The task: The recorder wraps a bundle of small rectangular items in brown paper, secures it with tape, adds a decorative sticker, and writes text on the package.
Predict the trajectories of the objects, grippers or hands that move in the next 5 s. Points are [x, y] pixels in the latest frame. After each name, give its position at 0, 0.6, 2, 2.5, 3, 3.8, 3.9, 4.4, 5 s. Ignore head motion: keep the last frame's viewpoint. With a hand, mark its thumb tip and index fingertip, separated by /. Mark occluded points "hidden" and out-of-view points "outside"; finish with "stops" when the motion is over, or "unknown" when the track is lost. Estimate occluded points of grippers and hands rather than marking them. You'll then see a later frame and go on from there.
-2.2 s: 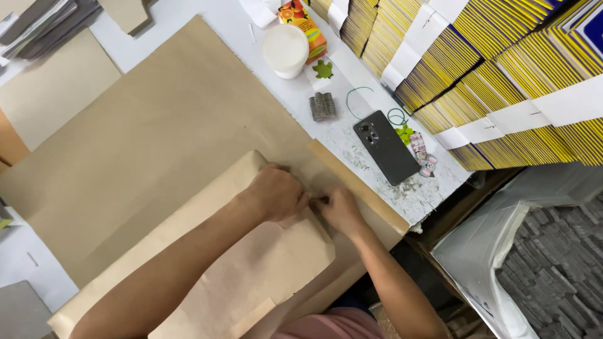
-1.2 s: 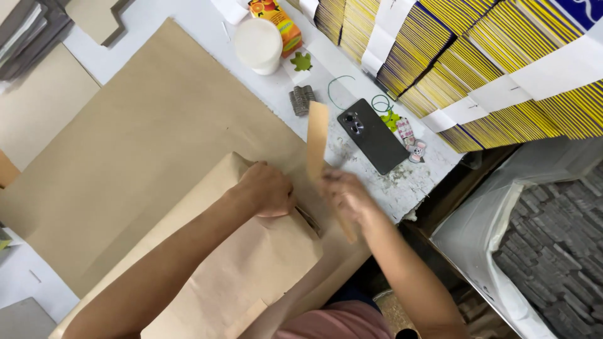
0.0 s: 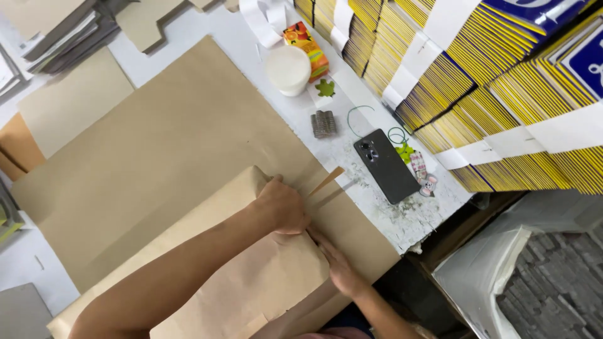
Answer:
left hand: [302, 219]/[284, 220] [282, 200]/[281, 193] [273, 192]/[259, 157] [293, 283]/[271, 239] [287, 299]/[262, 258] outside/[114, 323] outside outside outside
right hand: [317, 248]/[308, 232] [324, 222]/[298, 215] [340, 238]/[315, 234] [336, 274]/[330, 244] [331, 298]/[324, 261] [346, 204]/[322, 205] [317, 193]/[287, 195] [288, 158]/[273, 161] [356, 263]/[327, 247]

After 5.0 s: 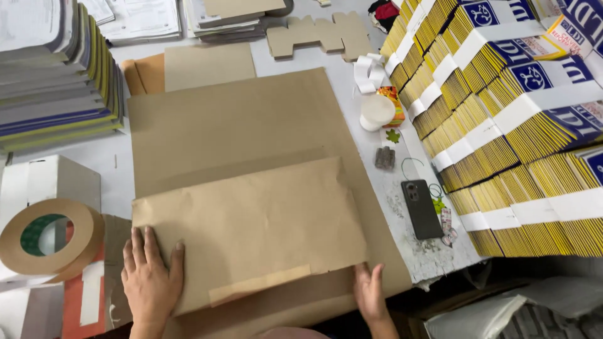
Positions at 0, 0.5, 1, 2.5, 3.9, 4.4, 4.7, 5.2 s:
elephant sticker: [449, 237] [449, 237] [449, 237] [449, 237] [460, 227] [460, 226] [464, 224] [329, 216]
left hand: [179, 247]/[145, 227] [157, 276]/[144, 262] [142, 302]/[151, 289] unknown
right hand: [378, 262]/[351, 249] outside outside [370, 223]/[347, 220] [449, 230]/[461, 224] [450, 227]/[463, 224] [457, 223]/[461, 220] [334, 220]/[339, 212]

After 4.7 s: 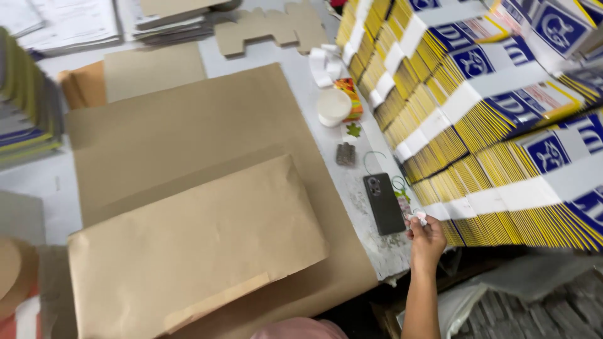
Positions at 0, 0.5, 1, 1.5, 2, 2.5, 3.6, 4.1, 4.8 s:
elephant sticker: [417, 218] [271, 226] outside outside outside [236, 227] [254, 147] [256, 152] [259, 106]
plastic tub of white glue: [333, 107] [333, 107] [333, 107] [333, 107] [333, 107] [333, 107] [308, 112] [313, 125] [269, 120]
round translucent plastic lid: [334, 103] [334, 103] [334, 103] [334, 103] [334, 103] [334, 103] [304, 105] [308, 114] [243, 96]
right hand: [412, 217]/[416, 214] [277, 231]/[281, 223] outside outside [247, 294]/[242, 280] [335, 210]/[333, 200] [306, 128]/[315, 90] [307, 133]/[321, 103] [268, 139]/[271, 96]

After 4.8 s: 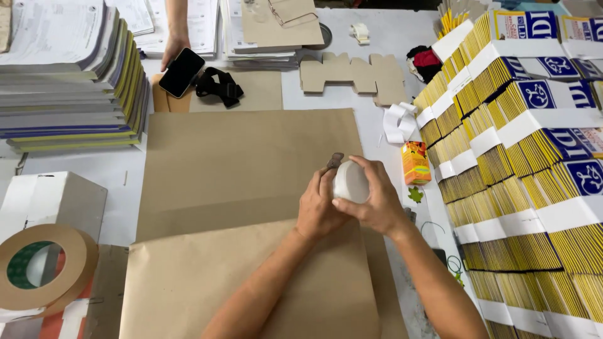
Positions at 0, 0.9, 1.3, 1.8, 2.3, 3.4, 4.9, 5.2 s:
elephant sticker: [334, 162] [317, 154] [320, 157] [313, 181] [321, 182] [324, 177] [327, 175] [331, 176]
plastic tub of white glue: [346, 186] [331, 182] [336, 185] [380, 179] [393, 190] [397, 188] [392, 182] [392, 182]
round translucent plastic lid: [352, 182] [385, 187] [373, 188] stops
left hand: [352, 204]/[334, 168] [345, 200]/[325, 167] [344, 206]/[324, 165] [314, 182]/[306, 191] [319, 183]/[322, 178] [316, 176]/[319, 176] [314, 174]/[322, 176] [315, 174]/[324, 175]
right hand: [337, 203]/[352, 157] [373, 192]/[395, 173] [346, 208]/[377, 157] [370, 192]/[401, 153] [381, 200]/[407, 174] [383, 207]/[394, 190] [344, 197]/[341, 181] [337, 193]/[337, 183]

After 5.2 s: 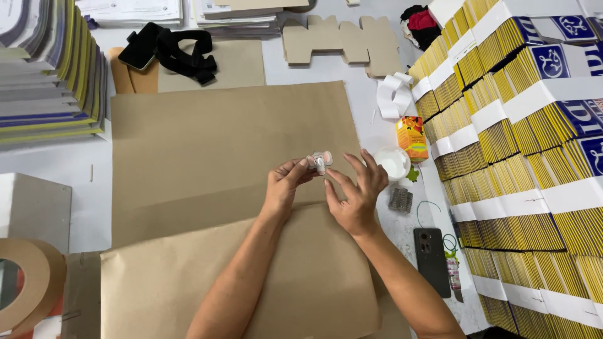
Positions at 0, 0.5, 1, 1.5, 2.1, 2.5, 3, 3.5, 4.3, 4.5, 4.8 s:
elephant sticker: [320, 162] [320, 164] [323, 164] [335, 157] [332, 161] [269, 213] [242, 237] [242, 241] [237, 243] stops
left hand: [304, 161]/[313, 161] [303, 162]/[313, 164] [304, 164]/[315, 166] [321, 176]/[321, 169] [317, 164]/[318, 166] [253, 213]/[250, 214] [229, 240]/[218, 245] [243, 275]/[235, 248] [260, 209]/[247, 214] [256, 218]/[241, 201] [254, 326]/[216, 302]
right hand: [328, 182]/[328, 171] [324, 177]/[324, 174] [325, 177]/[327, 175] [346, 167]/[342, 160] [339, 179]/[338, 171] [362, 188]/[361, 179] [267, 249]/[247, 225] [306, 242]/[307, 210] [407, 334]/[409, 329] [400, 335]/[405, 329] [411, 322]/[439, 319]

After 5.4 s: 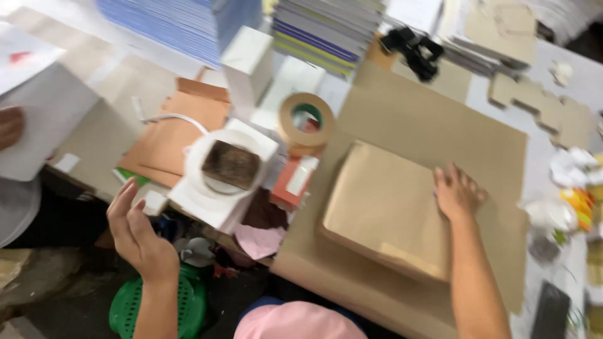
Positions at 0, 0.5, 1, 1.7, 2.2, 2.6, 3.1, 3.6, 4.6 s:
small black crayon stub: hidden [243, 119] [243, 119] [199, 93] [354, 257] [409, 231] [406, 236] [418, 235] [439, 255]
left hand: [138, 203]/[137, 182] [211, 164]/[212, 144] [212, 157]/[205, 127] [209, 99]/[204, 93] [346, 261]/[353, 251] [352, 246]/[356, 226] [348, 246]/[354, 229] stops
right hand: [440, 171]/[455, 162] [458, 181]/[467, 179] [472, 192]/[478, 196] [513, 240]/[520, 240] [358, 262]/[354, 257] [407, 231]/[409, 228] [405, 242]/[406, 240] [419, 240]/[420, 238] [438, 255]/[439, 257]

